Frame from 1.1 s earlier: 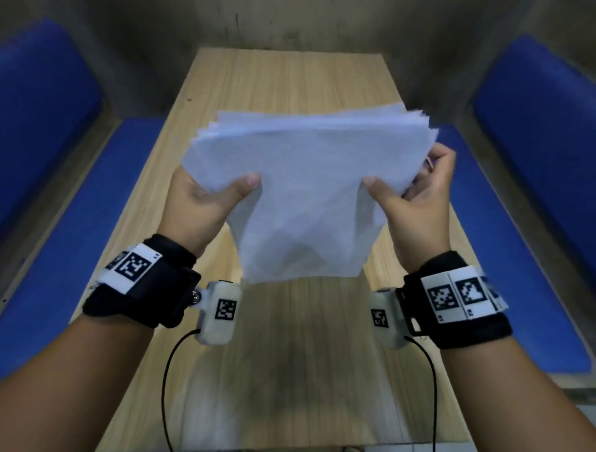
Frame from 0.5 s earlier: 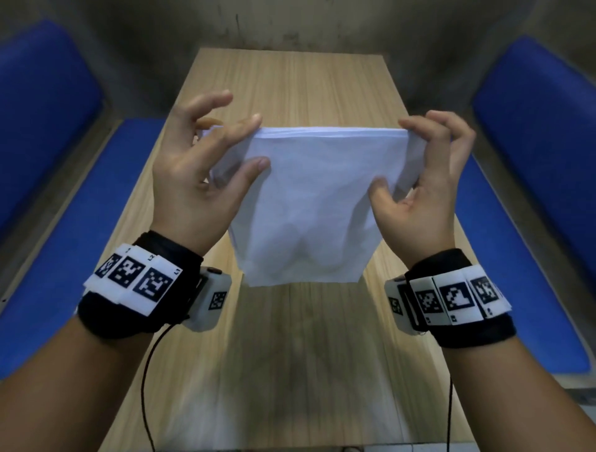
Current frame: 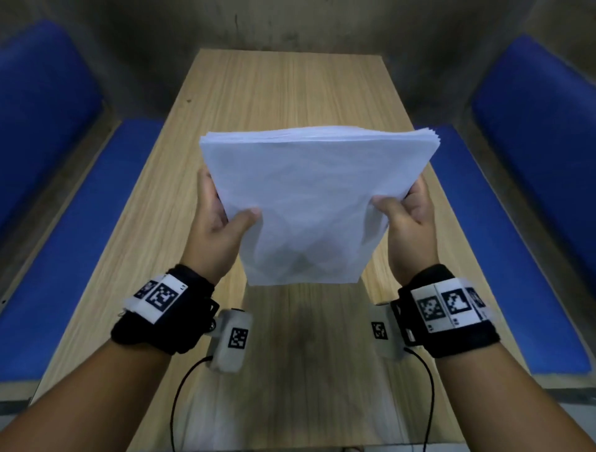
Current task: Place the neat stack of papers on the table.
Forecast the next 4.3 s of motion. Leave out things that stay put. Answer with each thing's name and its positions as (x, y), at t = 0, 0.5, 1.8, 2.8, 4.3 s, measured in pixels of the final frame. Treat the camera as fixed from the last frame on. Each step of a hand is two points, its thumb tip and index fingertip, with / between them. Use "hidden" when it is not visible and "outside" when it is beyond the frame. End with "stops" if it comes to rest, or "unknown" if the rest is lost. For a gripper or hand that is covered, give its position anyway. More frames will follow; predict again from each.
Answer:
stack of white papers: (311, 207) (302, 197) (299, 196) (301, 196) (294, 262)
left hand: (256, 208)/(235, 156) (247, 181)/(176, 115) (239, 204)/(234, 172) (244, 232)/(241, 209) (252, 261)/(252, 242)
right hand: (378, 200)/(382, 165) (366, 183)/(431, 113) (361, 204)/(361, 172) (350, 240)/(353, 199) (342, 264)/(336, 253)

